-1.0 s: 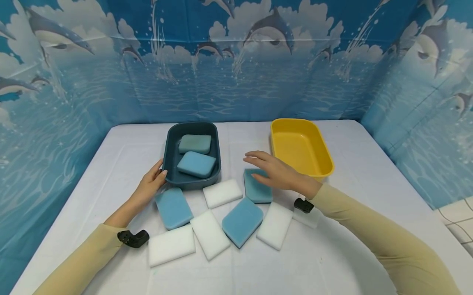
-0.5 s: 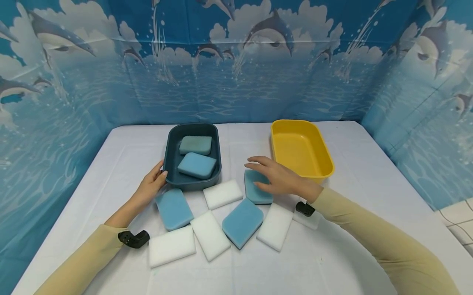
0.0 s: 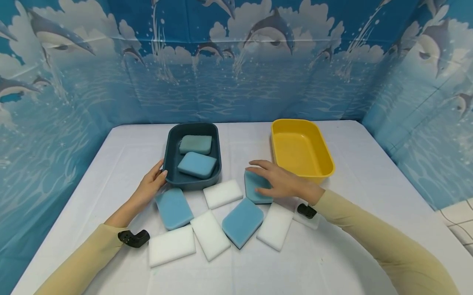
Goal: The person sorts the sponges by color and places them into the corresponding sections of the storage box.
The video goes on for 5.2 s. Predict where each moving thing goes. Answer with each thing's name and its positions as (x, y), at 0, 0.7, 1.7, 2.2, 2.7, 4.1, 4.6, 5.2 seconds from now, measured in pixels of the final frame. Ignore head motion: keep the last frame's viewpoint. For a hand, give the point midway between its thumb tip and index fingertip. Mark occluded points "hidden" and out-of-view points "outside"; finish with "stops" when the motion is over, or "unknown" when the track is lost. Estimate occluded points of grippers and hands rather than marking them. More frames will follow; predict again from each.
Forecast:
blue sponge: (256, 187) (257, 186) (258, 184) (256, 179) (252, 176) (225, 154) (217, 151) (209, 144)
right hand: (258, 180) (259, 188) (261, 185) (260, 181) (256, 177) (228, 157) (221, 153) (212, 146)

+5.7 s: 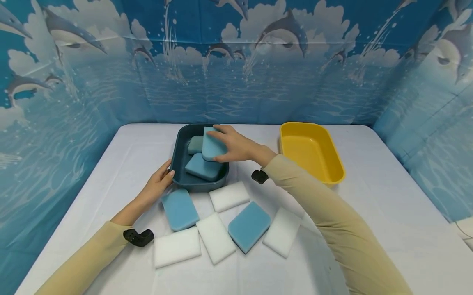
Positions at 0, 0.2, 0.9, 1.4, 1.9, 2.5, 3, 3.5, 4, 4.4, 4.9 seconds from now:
right hand: (217, 146) (218, 145) (218, 143) (219, 144) (219, 149) (224, 154) (231, 158) (233, 172) (239, 190) (245, 207) (252, 224)

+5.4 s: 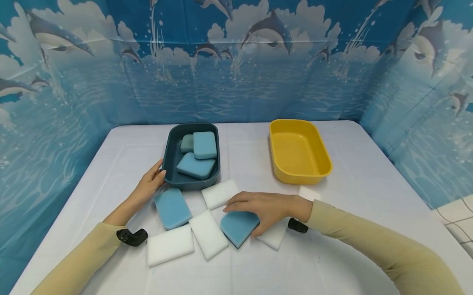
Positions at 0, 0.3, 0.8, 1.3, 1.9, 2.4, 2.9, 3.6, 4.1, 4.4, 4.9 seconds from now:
blue sponge: (240, 224) (240, 224) (240, 223) (240, 223) (241, 222) (241, 216) (235, 208) (223, 190) (211, 175) (204, 169) (196, 166)
right hand: (244, 224) (244, 225) (244, 225) (244, 225) (245, 223) (245, 216) (239, 207) (228, 190) (217, 177) (210, 171) (201, 165)

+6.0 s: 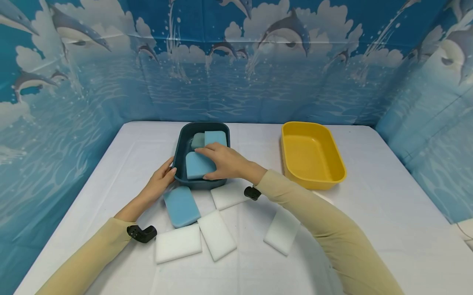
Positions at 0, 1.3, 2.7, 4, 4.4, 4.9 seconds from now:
left hand: (182, 162) (183, 163) (177, 179) (189, 202) stops
right hand: (207, 164) (211, 166) (230, 154) (237, 161) stops

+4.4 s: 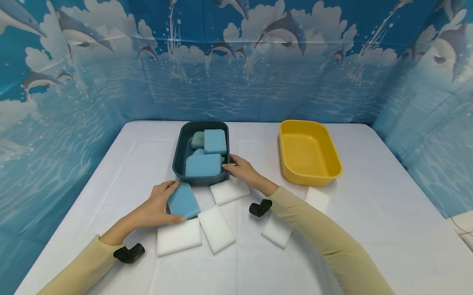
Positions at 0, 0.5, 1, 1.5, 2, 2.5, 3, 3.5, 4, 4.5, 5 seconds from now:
blue sponge: (183, 201) (183, 200) (183, 201) (180, 201) (173, 200) (168, 199) (167, 193) (170, 173) (175, 158) (178, 150) (181, 143)
left hand: (190, 199) (190, 199) (189, 199) (186, 197) (179, 196) (174, 195) (173, 189) (177, 170) (180, 154) (183, 146) (186, 139)

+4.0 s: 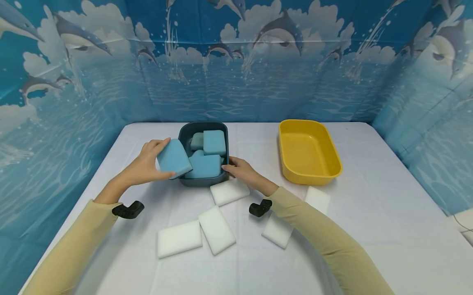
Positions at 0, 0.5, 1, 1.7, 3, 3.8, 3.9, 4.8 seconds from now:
blue sponge: (174, 159) (177, 151) (180, 144) (188, 139) (192, 142) stops
left hand: (179, 155) (181, 147) (185, 140) (194, 135) (199, 137) (198, 136) (199, 137) (213, 145)
right hand: (231, 161) (231, 161) (231, 161) (231, 162) (231, 163) (234, 161) (235, 160) (247, 157)

